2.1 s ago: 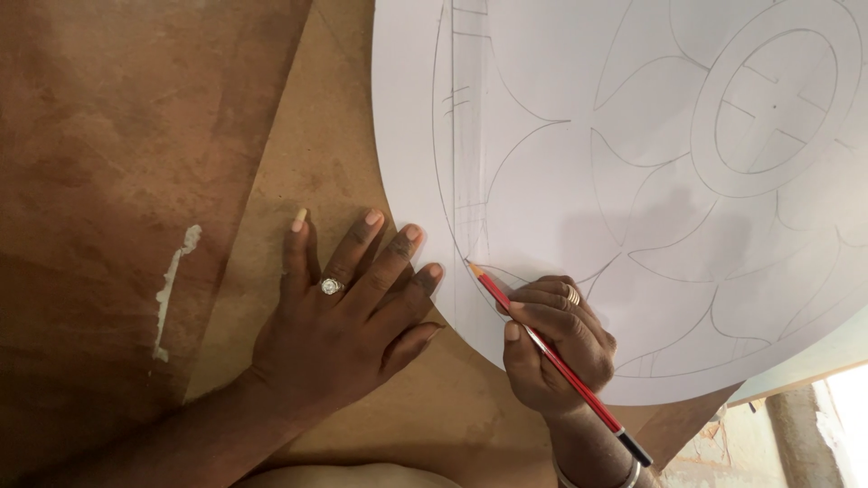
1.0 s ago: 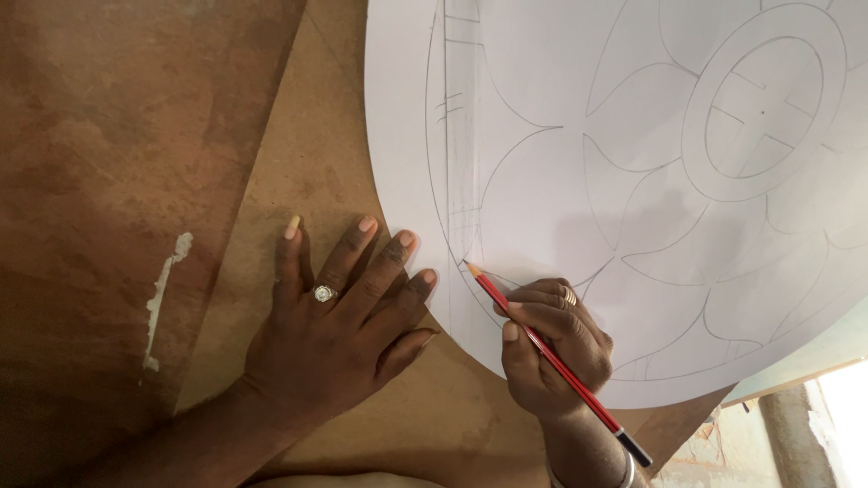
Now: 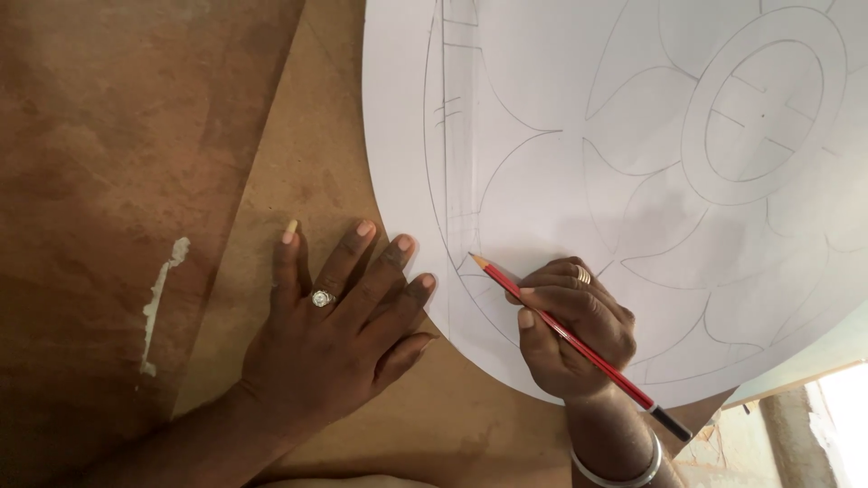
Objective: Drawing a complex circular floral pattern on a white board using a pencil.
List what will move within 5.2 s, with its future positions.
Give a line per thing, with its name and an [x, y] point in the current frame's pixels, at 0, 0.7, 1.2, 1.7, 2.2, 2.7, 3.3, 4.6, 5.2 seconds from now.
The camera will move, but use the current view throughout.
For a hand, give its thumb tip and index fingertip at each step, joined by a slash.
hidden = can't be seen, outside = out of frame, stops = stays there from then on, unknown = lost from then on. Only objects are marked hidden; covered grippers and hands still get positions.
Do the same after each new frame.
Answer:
red pencil with black end: [580, 346] [578, 339] [597, 316] [591, 325] [592, 324] [594, 319] [607, 303] [616, 284] [609, 286]
right hand: [525, 298]/[528, 292] [529, 289]/[531, 284] [541, 269]/[544, 266] [534, 276]/[536, 272] [532, 274]/[533, 272] [531, 267]/[535, 267] [547, 255]/[551, 251] [550, 244]/[553, 240] [542, 245]/[545, 242]

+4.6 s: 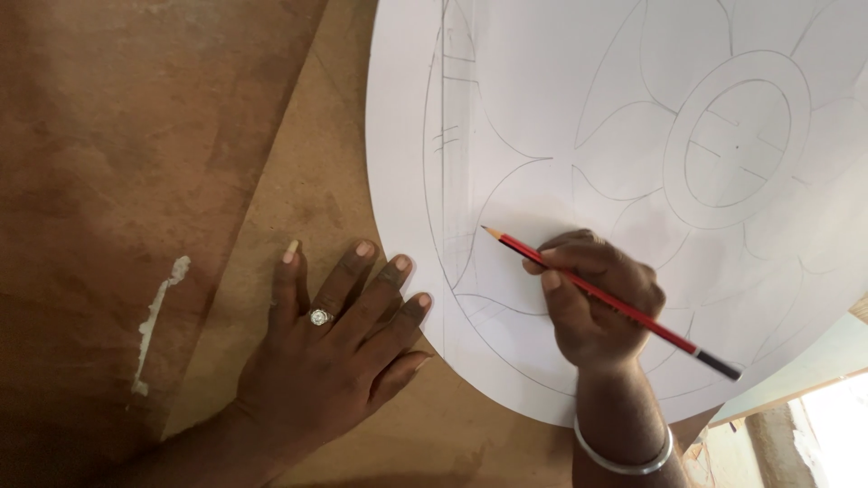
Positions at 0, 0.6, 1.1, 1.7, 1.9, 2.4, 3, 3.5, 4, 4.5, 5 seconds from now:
red pencil with black end: [610, 301] [604, 303] [603, 299] [600, 302] [596, 296] [596, 295] [594, 289] [595, 284] stops
right hand: [546, 262]/[548, 258] [538, 263]/[540, 261] [541, 259]/[543, 256] [541, 254]/[542, 250] [542, 252]/[545, 247] [543, 247]/[546, 241] [542, 246]/[544, 241] [547, 237]/[552, 232] [549, 235]/[550, 229] [550, 231]/[552, 224] [555, 227]/[558, 220]

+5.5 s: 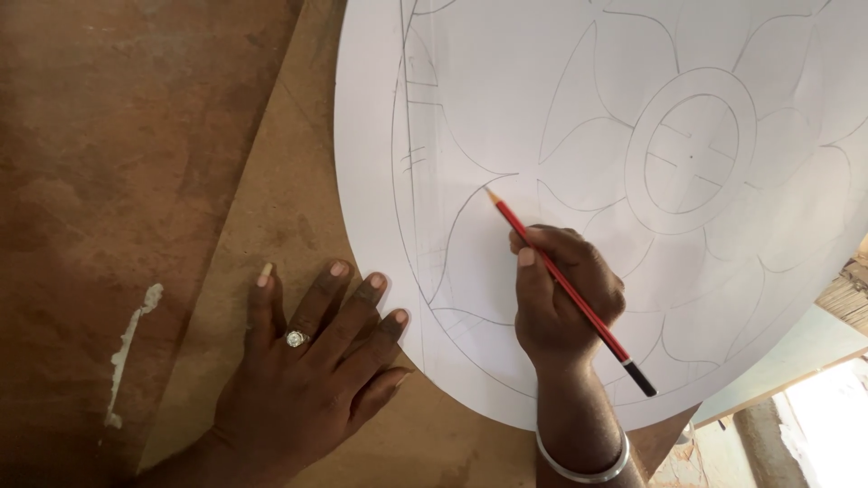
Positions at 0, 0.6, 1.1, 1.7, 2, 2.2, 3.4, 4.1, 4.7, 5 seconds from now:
red pencil with black end: [570, 290] [574, 288] [574, 290] [584, 290] [582, 293] [585, 293] [591, 227] [532, 260] [558, 291] [555, 314]
round white board with floral drawing: [620, 188] [620, 188] [620, 188] [620, 188] [620, 188] [620, 188] [537, 165] [529, 222] [520, 232] [531, 243]
left hand: [402, 385]/[395, 318] [406, 386]/[396, 317] [403, 386]/[394, 317] [401, 383]/[394, 314] [401, 383]/[393, 318] [401, 385]/[392, 319] [401, 383]/[387, 313] [335, 406]/[302, 333] [294, 395]/[256, 326] [290, 406]/[247, 338]
right hand: [532, 243]/[533, 234] [542, 238]/[544, 232] [547, 240]/[550, 232] [553, 239]/[556, 234] [560, 243]/[561, 233] [558, 243]/[559, 233] [556, 245]/[573, 198] [483, 259]/[541, 229] [511, 329]/[530, 276] [515, 361]/[516, 286]

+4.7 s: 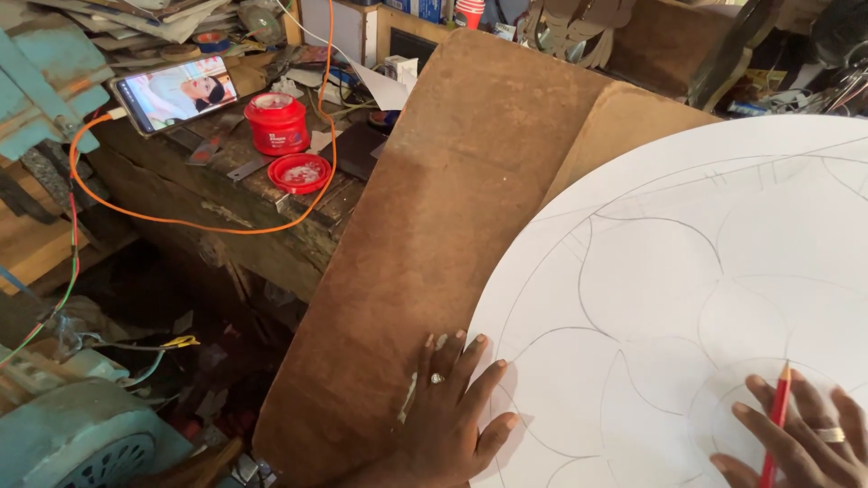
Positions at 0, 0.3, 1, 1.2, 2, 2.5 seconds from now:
red pencil with black end: [777, 427] [764, 438] [703, 439] [699, 444] [695, 451] outside
round white board with floral drawing: [719, 346] [726, 351] [719, 363] [716, 362] [702, 356] [728, 348]
left hand: [512, 419]/[499, 363] [509, 425]/[495, 366] [489, 421]/[468, 363] [483, 411]/[463, 358] [473, 391]/[462, 340] [462, 402]/[450, 350]
right hand: [716, 456]/[739, 402] [713, 473]/[717, 399] [655, 431]/[700, 397] [656, 436]/[699, 404] [652, 451]/[675, 419] [849, 303]/[824, 285]

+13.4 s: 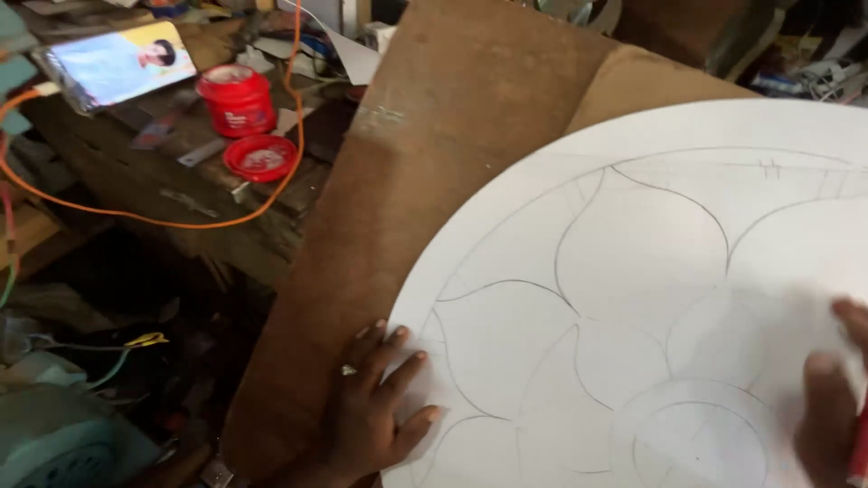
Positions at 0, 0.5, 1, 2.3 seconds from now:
red pencil with black end: [861, 441] [778, 385] [783, 398] [701, 452]
round white board with floral drawing: [665, 346] [673, 366] [740, 372] [689, 360]
left hand: [433, 408]/[419, 353] [415, 418]/[404, 366] outside/[425, 436] outside/[486, 471]
right hand: [803, 352]/[840, 321] [715, 375]/[802, 351] [742, 417]/[744, 339] [641, 452]/[705, 413]

